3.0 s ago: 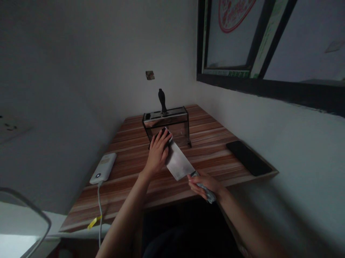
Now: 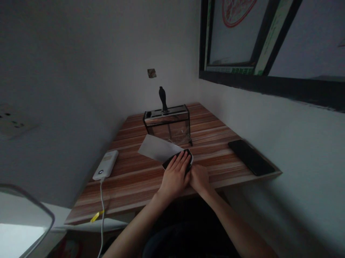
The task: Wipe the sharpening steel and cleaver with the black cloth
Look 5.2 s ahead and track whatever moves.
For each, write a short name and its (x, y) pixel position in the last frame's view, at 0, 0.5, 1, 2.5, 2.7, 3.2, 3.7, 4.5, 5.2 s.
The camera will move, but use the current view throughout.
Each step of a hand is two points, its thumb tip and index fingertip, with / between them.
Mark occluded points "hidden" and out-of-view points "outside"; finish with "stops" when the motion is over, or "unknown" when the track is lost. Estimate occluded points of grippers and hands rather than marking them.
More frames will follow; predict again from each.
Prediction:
black cloth: (177, 161) (173, 156) (165, 151) (173, 158) (173, 158) (170, 156) (146, 149) stops
left hand: (188, 170)/(191, 156) (184, 166)/(187, 152) (178, 157)/(179, 144) (186, 167)/(190, 155) (186, 168)/(189, 155) (183, 161)/(184, 147) (158, 150)/(156, 137) (158, 151)/(156, 138) (155, 148)/(154, 136)
right hand: (188, 170)/(187, 172) (185, 170)/(186, 167) (181, 168)/(185, 168) (187, 172)/(187, 171) (187, 172)/(187, 171) (182, 172)/(185, 169) stops

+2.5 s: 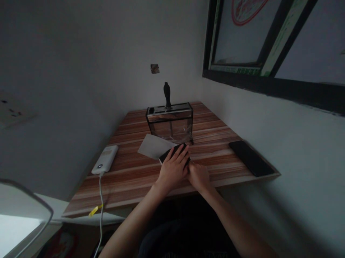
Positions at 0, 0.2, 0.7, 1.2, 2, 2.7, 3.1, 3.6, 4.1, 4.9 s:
black cloth: (174, 156) (174, 155) (171, 153) (147, 146) (149, 147) (148, 145) (150, 147) (176, 157) (175, 157) (147, 149)
left hand: (187, 166)/(191, 154) (187, 166)/(191, 153) (184, 159)/(186, 146) (159, 146)/(159, 133) (160, 148)/(158, 134) (157, 145)/(156, 133) (161, 150)/(163, 138) (187, 164)/(191, 151) (186, 164)/(189, 152) (158, 150)/(158, 138)

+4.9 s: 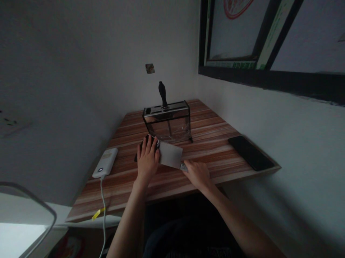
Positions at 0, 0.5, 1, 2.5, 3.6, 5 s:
black cloth: (146, 150) (146, 150) (172, 156) (141, 151) (173, 158) (142, 151)
left hand: (157, 150)/(156, 138) (158, 151)/(157, 139) (184, 162)/(186, 149) (151, 148)/(149, 137) (185, 164)/(187, 151) (153, 150)/(151, 138)

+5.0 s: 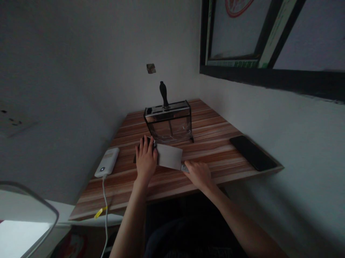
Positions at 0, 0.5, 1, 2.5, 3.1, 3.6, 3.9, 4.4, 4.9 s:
black cloth: (144, 150) (156, 152) (173, 157) (146, 152) (173, 157) (172, 156) (161, 153) (144, 151) (161, 153)
left hand: (154, 150)/(152, 138) (167, 155)/(167, 142) (185, 163)/(187, 149) (157, 152)/(156, 140) (185, 163)/(187, 149) (184, 161)/(186, 148) (172, 156)/(173, 143) (153, 149)/(151, 137) (172, 157)/(172, 143)

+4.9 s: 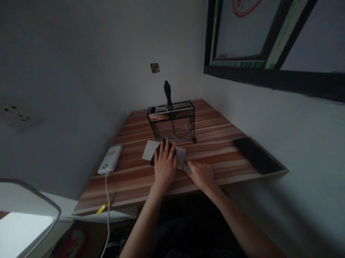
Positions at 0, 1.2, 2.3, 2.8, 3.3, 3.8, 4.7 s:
black cloth: (163, 153) (160, 152) (175, 155) (175, 155) (162, 152) (145, 149) hidden
left hand: (174, 157)/(175, 143) (171, 154)/(171, 141) (187, 161)/(189, 147) (188, 161)/(190, 148) (173, 155)/(174, 142) (155, 148)/(153, 136) unknown

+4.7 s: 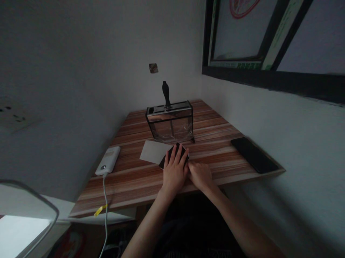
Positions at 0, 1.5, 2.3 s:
black cloth: hidden (145, 151) (174, 156)

